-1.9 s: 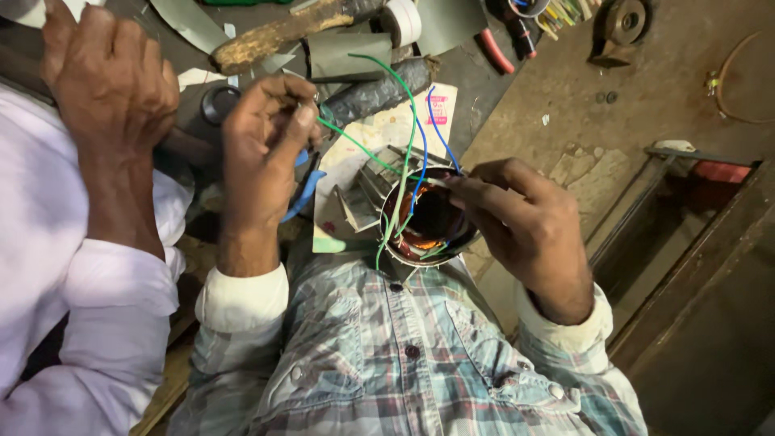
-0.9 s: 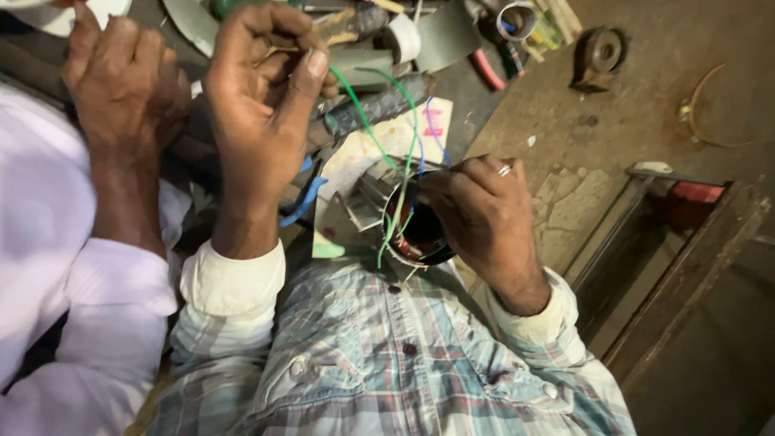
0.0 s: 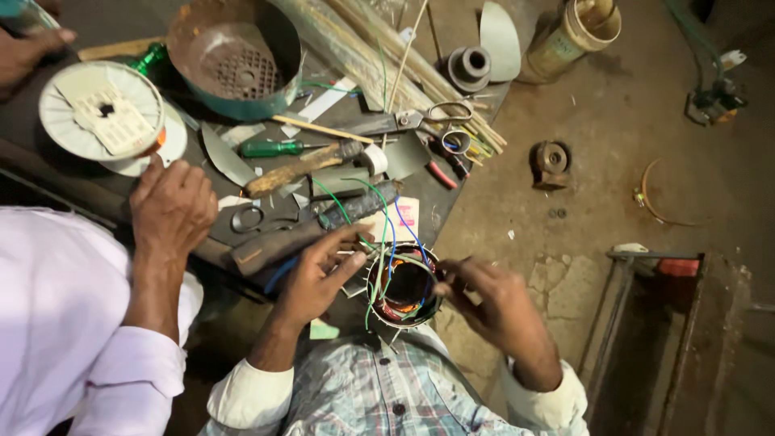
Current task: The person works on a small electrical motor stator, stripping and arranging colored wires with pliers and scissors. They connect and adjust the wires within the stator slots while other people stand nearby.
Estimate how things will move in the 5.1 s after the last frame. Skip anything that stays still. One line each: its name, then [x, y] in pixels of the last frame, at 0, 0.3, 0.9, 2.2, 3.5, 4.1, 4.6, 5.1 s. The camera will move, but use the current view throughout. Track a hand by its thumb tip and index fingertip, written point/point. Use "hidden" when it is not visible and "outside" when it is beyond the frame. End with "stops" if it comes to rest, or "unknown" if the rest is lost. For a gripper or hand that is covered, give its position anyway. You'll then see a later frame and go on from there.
left hand: [363, 259]/[364, 225] [367, 257]/[377, 245] [364, 254]/[374, 242] [368, 281]/[369, 264] [377, 240]/[374, 208] [386, 241]/[382, 222] [365, 251]/[365, 229] [371, 250]/[380, 242]
right hand: [438, 289]/[439, 266] [434, 283]/[438, 266] [414, 231]/[407, 219] [430, 250]/[428, 231] [426, 265]/[421, 238] [415, 288]/[412, 267] [398, 290]/[400, 275] [409, 287]/[412, 277]

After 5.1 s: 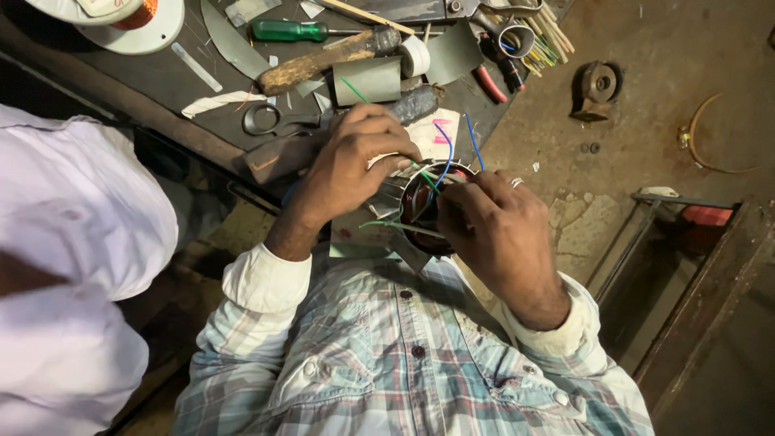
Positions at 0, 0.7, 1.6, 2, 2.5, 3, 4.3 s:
left hand: [402, 163]/[413, 154] [401, 159]/[416, 157] [401, 154]/[408, 141] [402, 157]/[402, 150] [407, 155]/[414, 142] [404, 151]/[401, 150] [374, 150]/[367, 155]
right hand: [443, 207]/[449, 197] [438, 210]/[447, 194] [437, 187]/[444, 171] [425, 193]/[431, 179] [422, 182]/[433, 167] [418, 171]/[431, 164] [438, 195]/[436, 172]

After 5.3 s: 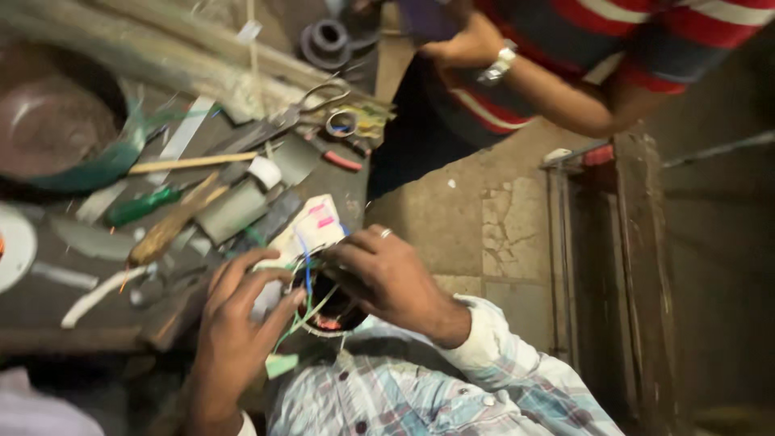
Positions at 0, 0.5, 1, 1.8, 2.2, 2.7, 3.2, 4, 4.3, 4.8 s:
motor stator with green and blue lead wires: [329, 297] [330, 295] [331, 292] [326, 291] [324, 291] [313, 289] [327, 295] [332, 293] [331, 295] [337, 286]
left hand: [298, 296]/[287, 278] [310, 311]/[305, 287] [315, 310]/[310, 286] [305, 311]/[308, 280] [275, 281]/[273, 260] [268, 264]/[259, 252] [260, 265]/[246, 266] [236, 282]/[209, 269] [312, 350]/[285, 344] [331, 331]/[323, 325]
right hand: [336, 279]/[329, 256] [329, 287]/[323, 261] [332, 286]/[329, 265] [327, 307]/[315, 287] [333, 300]/[316, 281] [340, 290]/[326, 273] [316, 276]/[311, 270] [356, 292]/[352, 272] [343, 302]/[340, 271] [343, 280]/[329, 250]

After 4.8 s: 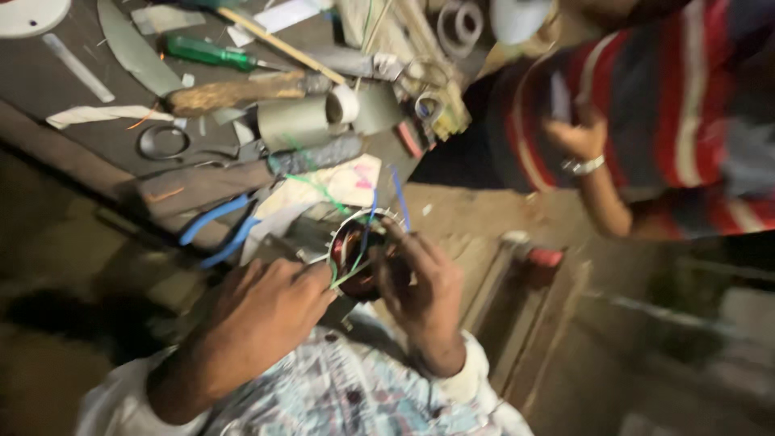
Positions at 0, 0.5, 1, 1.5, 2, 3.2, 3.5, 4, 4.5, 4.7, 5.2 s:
left hand: [335, 292]/[327, 281] [333, 288]/[322, 276] [332, 197]/[325, 196] [328, 184]/[324, 192] [319, 177]/[313, 185] [309, 266]/[305, 252] [352, 277]/[344, 256] [371, 272]/[357, 257] [313, 236]/[295, 231] [320, 220]/[303, 209] [304, 282]/[296, 257]
right hand: [378, 253]/[386, 219] [380, 254]/[373, 229] [381, 250]/[369, 221] [374, 251]/[362, 224] [569, 242]/[644, 242] [578, 274]/[591, 252] [403, 213]/[379, 195] [386, 185]/[362, 185] [412, 249]/[409, 232] [417, 252]/[419, 240] [379, 281]/[388, 268]

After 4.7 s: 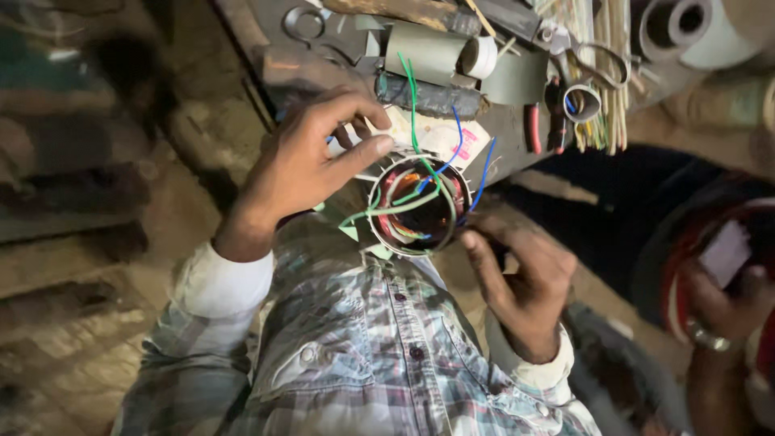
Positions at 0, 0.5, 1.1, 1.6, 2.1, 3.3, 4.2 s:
left hand: [387, 146]/[378, 130] [346, 199]/[351, 173] [394, 218]/[411, 199] [391, 221]/[409, 205] [395, 203]/[417, 200] [382, 155]/[401, 146] [360, 143]/[392, 133]
right hand: [468, 231]/[477, 220] [413, 237]/[428, 230] [408, 215]/[430, 204] [413, 218]/[439, 209] [414, 205]/[445, 199] [371, 199]/[406, 192] [366, 210]/[391, 200]

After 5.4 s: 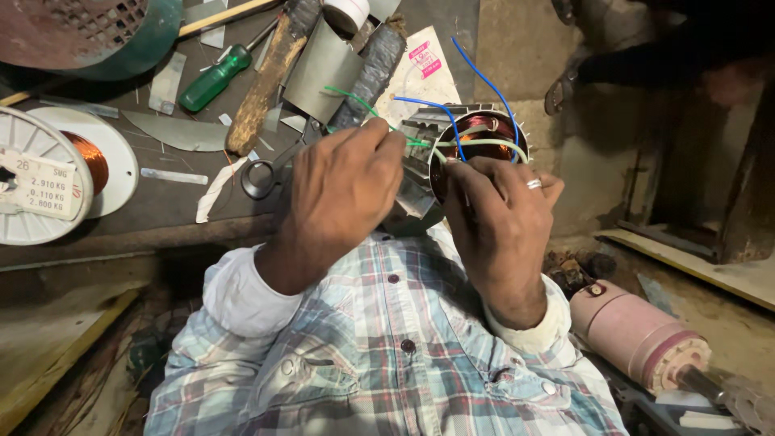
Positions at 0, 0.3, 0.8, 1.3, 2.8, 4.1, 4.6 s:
left hand: [399, 164]/[400, 140] [402, 185]/[405, 161] [394, 189]/[398, 171] [387, 175]/[395, 148] [427, 192]/[444, 159] [393, 152]/[396, 129] [413, 161]/[405, 157]
right hand: [447, 189]/[450, 163] [448, 191]/[450, 162] [447, 195]/[447, 162] [446, 189]/[445, 158] [447, 203]/[457, 187] [436, 197]/[440, 169] [450, 203]/[429, 162]

